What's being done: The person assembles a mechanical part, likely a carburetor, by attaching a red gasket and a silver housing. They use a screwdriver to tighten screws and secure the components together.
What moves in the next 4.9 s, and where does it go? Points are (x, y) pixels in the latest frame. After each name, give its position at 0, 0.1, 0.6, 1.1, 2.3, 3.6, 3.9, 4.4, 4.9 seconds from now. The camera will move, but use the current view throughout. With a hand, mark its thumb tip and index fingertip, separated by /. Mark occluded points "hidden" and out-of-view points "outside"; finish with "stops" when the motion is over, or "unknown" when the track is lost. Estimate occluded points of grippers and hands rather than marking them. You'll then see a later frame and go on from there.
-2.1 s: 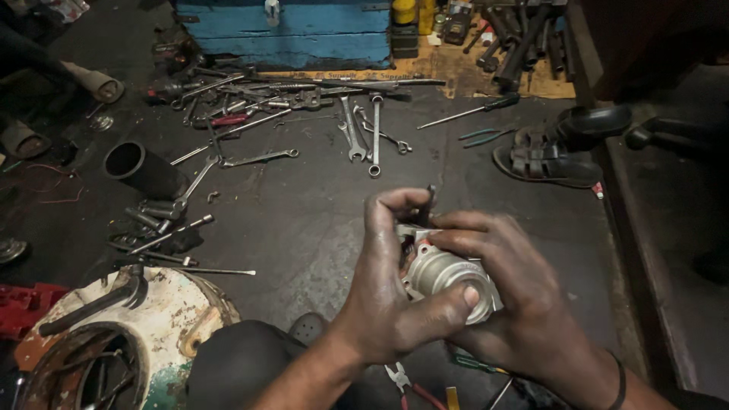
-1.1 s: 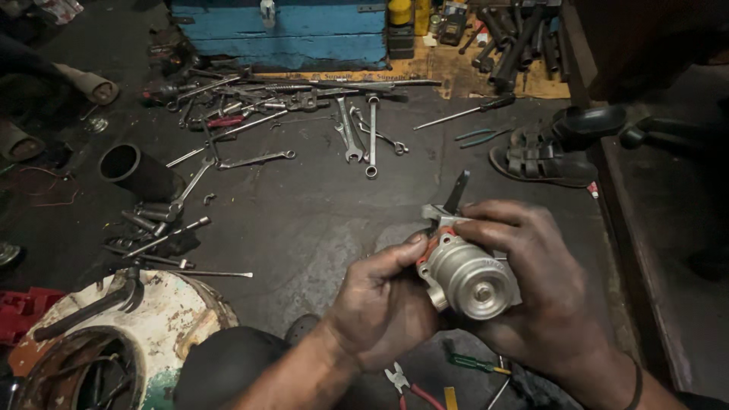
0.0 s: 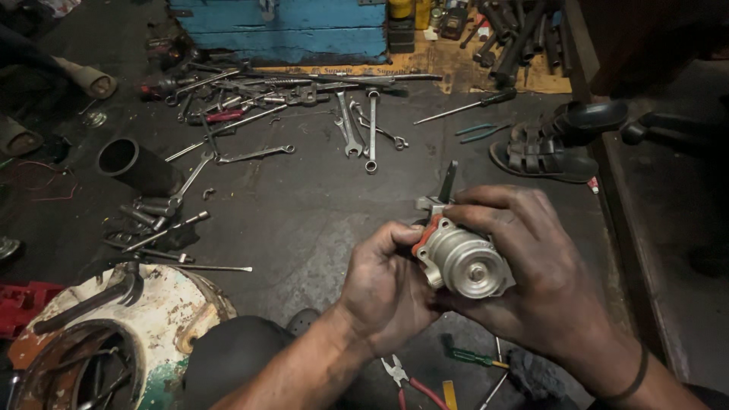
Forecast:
silver pump housing with red gasket and lever: (460, 256) (460, 257) (460, 256) (458, 255) (457, 248) (428, 234) (415, 233) (383, 225) (389, 226)
left hand: (416, 228)/(465, 234) (417, 227)/(463, 232) (420, 225)/(467, 229) (416, 226)/(465, 232) (482, 283)/(468, 226) (433, 235)/(448, 232) (407, 215)/(436, 228) (344, 201)/(409, 216) (335, 207)/(420, 221)
right hand: (437, 303)/(451, 210) (436, 302)/(450, 210) (436, 294)/(448, 210) (432, 291)/(444, 214) (450, 274)/(457, 211) (542, 255)/(512, 176) (534, 245)/(505, 188) (478, 272)/(463, 232) (471, 273)/(460, 237)

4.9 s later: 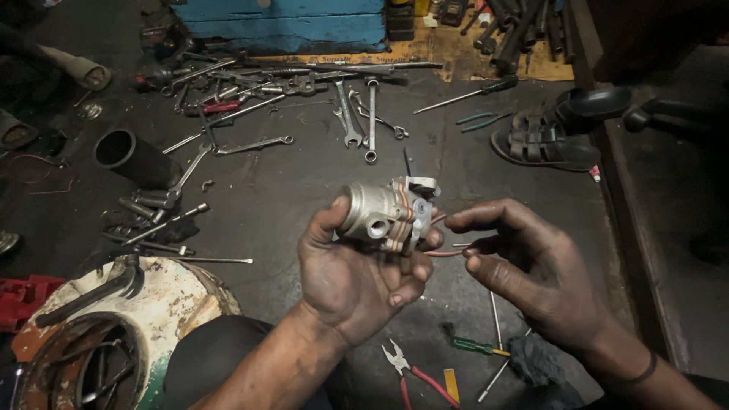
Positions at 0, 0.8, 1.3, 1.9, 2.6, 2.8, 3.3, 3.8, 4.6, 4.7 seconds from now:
silver pump housing with red gasket and lever: (387, 216) (327, 184) (250, 217) (185, 240) (189, 250) (222, 237) (307, 195) (444, 193) (458, 205) (460, 209)
small silver screw: hidden hidden hidden hidden hidden hidden (472, 234) (504, 232) (511, 221) (512, 223)
left hand: (332, 197)/(420, 210) (293, 176)/(356, 178) (226, 206)/(273, 196) (203, 246)/(253, 242) (198, 229)/(246, 219) (192, 222)/(246, 208) (288, 186)/(328, 187) (457, 194)/(464, 206) (468, 242)/(457, 175) (472, 247)/(460, 176)
right hand: (471, 263)/(460, 226) (484, 244)/(477, 224) (434, 280)/(434, 276) (374, 250)/(374, 244) (370, 254)/(368, 249) (378, 248)/(375, 240) (477, 236)/(486, 227) (513, 239)/(515, 229) (535, 246)/(531, 223) (536, 246)/(528, 220)

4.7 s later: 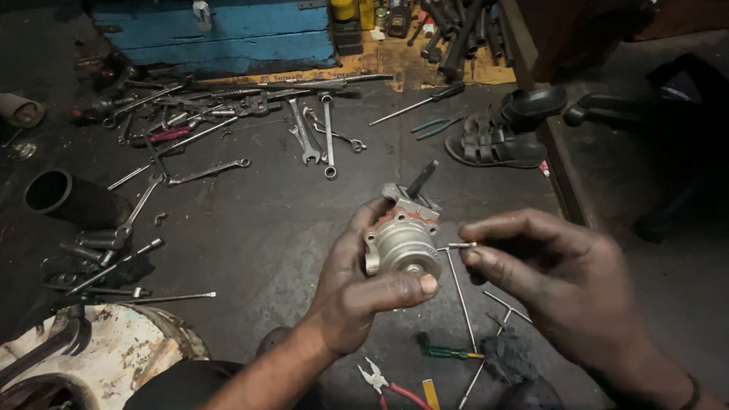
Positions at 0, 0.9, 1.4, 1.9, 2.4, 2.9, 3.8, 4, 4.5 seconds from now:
silver pump housing with red gasket and lever: (404, 240) (415, 253) (425, 262) (421, 256) stops
left hand: (417, 283)/(404, 203) (447, 302)/(391, 194) (456, 310)/(395, 189) (448, 299)/(388, 190) (450, 299)/(384, 190) stops
right hand: (485, 266)/(474, 240) (471, 265)/(463, 254) (467, 256)/(461, 259) (462, 251)/(449, 265) (457, 254)/(451, 258) (458, 248)/(450, 253) (459, 243)/(445, 254) (453, 254)/(445, 259) (451, 253)/(445, 259)

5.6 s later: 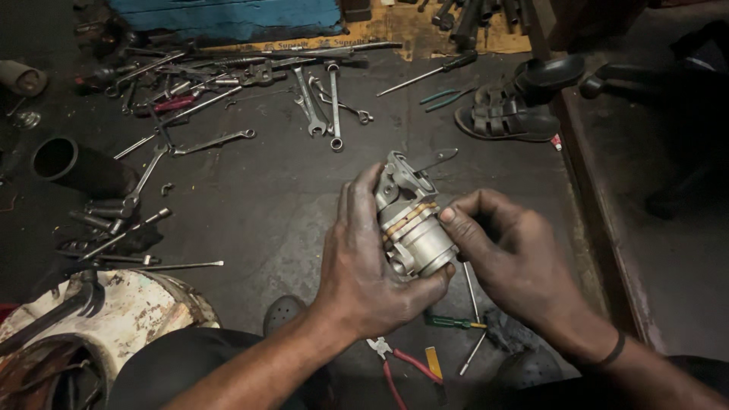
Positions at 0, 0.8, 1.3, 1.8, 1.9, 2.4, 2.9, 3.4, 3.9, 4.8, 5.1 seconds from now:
right hand: (448, 220)/(444, 225) (446, 217)/(426, 228) (454, 220)/(438, 230) (456, 219)/(438, 232) (455, 220)/(438, 232) (450, 219)/(437, 230) (452, 218)/(437, 227) (451, 216)/(439, 223) (452, 212)/(431, 222) (456, 212)/(430, 221) (452, 211)/(439, 216)

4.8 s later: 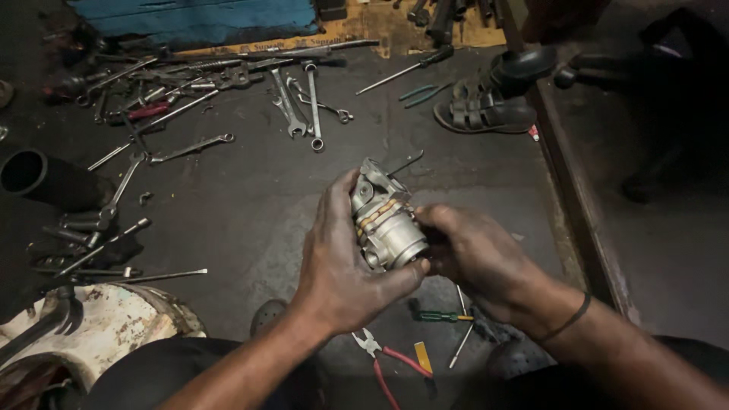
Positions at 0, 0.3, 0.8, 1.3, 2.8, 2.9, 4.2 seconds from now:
silver pump housing with red gasket and lever: (386, 223) (385, 224) (366, 207) (375, 204) (350, 191) (346, 183) (367, 192)
left hand: (420, 264)/(354, 170) (418, 265)/(351, 171) (410, 239)/(338, 159) (422, 239)/(346, 159) (391, 226)/(323, 154) (387, 214)/(313, 146) (399, 230)/(320, 140)
right hand: (432, 217)/(407, 226) (427, 217)/(416, 221) (445, 325)/(490, 135) (491, 253)/(518, 120) (460, 262)/(479, 100) (420, 233)/(433, 116) (404, 182)/(399, 188)

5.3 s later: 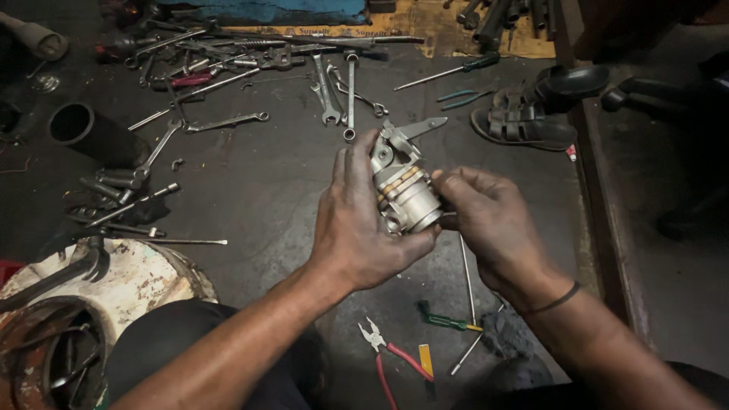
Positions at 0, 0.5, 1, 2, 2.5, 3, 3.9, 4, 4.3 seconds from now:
silver pump housing with red gasket and lever: (404, 189) (405, 187) (420, 177) (230, 151) (127, 184) (119, 198) (149, 181) (170, 177) (228, 149)
small silver screw: hidden hidden hidden hidden (148, 160) (157, 159) (173, 155) (187, 152) hidden
left hand: (426, 228)/(370, 128) (430, 228)/(370, 126) (444, 226)/(396, 116) (235, 149)/(257, 158) (115, 179)/(150, 187) (103, 193)/(136, 201) (137, 179)/(165, 189) (148, 175)/(177, 186) (230, 139)/(248, 148)
right hand: (441, 178)/(427, 186) (441, 176)/(428, 186) (463, 182)/(450, 185) (417, 257)/(426, 260) (346, 239)/(356, 239) (339, 238)/(344, 235) (380, 296)/(389, 290) (385, 297)/(391, 292) (409, 256)/(405, 256)

